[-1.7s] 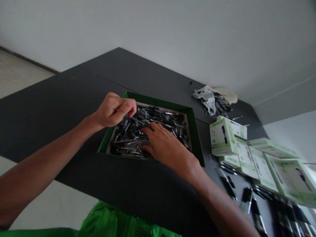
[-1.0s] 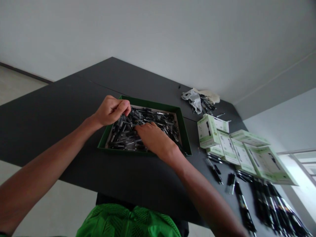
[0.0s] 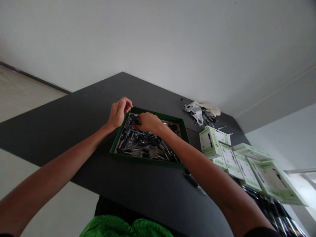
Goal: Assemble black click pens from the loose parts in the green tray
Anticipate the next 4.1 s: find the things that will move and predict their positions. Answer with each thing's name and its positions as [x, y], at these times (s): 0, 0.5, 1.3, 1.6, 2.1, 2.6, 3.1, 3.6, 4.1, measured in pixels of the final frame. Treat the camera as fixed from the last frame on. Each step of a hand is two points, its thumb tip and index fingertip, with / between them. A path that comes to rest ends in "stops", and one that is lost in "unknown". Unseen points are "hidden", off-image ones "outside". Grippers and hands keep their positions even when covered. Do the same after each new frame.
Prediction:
bunch of black and clear pen barrels: [137, 121] [140, 126] [178, 125] [166, 188] [190, 163] [181, 159] [120, 123] [125, 128] [128, 132]
left hand: [125, 99]/[131, 108] [135, 106]/[132, 119] [155, 115]/[155, 137] [163, 147]/[171, 157] [172, 162]/[178, 155] [178, 168]/[179, 166] [116, 127]/[115, 131] [125, 128]/[123, 127] [131, 132]/[132, 131]
right hand: [133, 127]/[138, 122] [138, 132]/[141, 126] [174, 125]/[166, 119] [165, 168]/[150, 164] [190, 152]/[176, 158] [175, 164]/[167, 147] [183, 158]/[189, 139] [189, 155]/[188, 144] [184, 156]/[181, 148]

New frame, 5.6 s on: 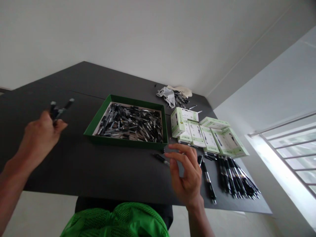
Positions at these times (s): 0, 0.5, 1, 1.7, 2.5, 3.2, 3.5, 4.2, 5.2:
bunch of black and clear pen barrels: [57, 113] [87, 137] [128, 171] [135, 165] [221, 134] [211, 134] [210, 136] [209, 136] [206, 129]
right hand: [174, 158]/[166, 157] [150, 178]/[145, 166] [124, 172]/[120, 152] [128, 171]/[127, 160] [214, 137]/[213, 133] [212, 136]/[207, 129] [215, 139]/[210, 130] [212, 140]/[209, 130] [212, 133]/[210, 131]

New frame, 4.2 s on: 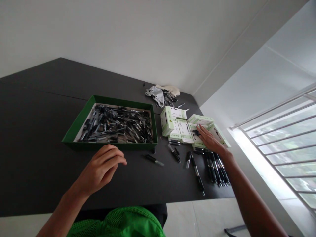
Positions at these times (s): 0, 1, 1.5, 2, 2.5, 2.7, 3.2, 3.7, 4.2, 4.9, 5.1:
bunch of black and clear pen barrels: [197, 132] [193, 126] stops
clear pen barrel with black grip: hidden hidden hidden hidden hidden hidden [116, 112] [130, 102] [205, 127] [203, 130] [200, 128]
left hand: [117, 159]/[126, 164] [117, 159]/[123, 164] [115, 157]/[122, 162] [103, 146]/[113, 141] [102, 148]/[113, 141] [102, 148]/[112, 142] [102, 148]/[112, 142] [102, 147]/[112, 143] stops
right hand: [200, 136]/[196, 127] [199, 129]/[198, 128] [193, 124]/[192, 124] [131, 126]/[133, 122] [125, 124]/[130, 121] [123, 119]/[126, 118] [121, 112]/[120, 113] [143, 103]/[147, 103] [207, 126]/[207, 127] [205, 131]/[203, 131] [203, 129]/[201, 130]

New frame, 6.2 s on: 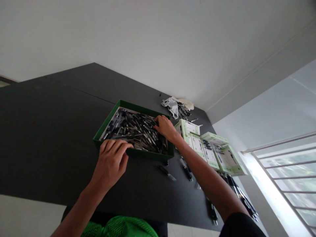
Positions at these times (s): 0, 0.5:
right hand: [156, 127]/[155, 122] [150, 119]/[149, 120]

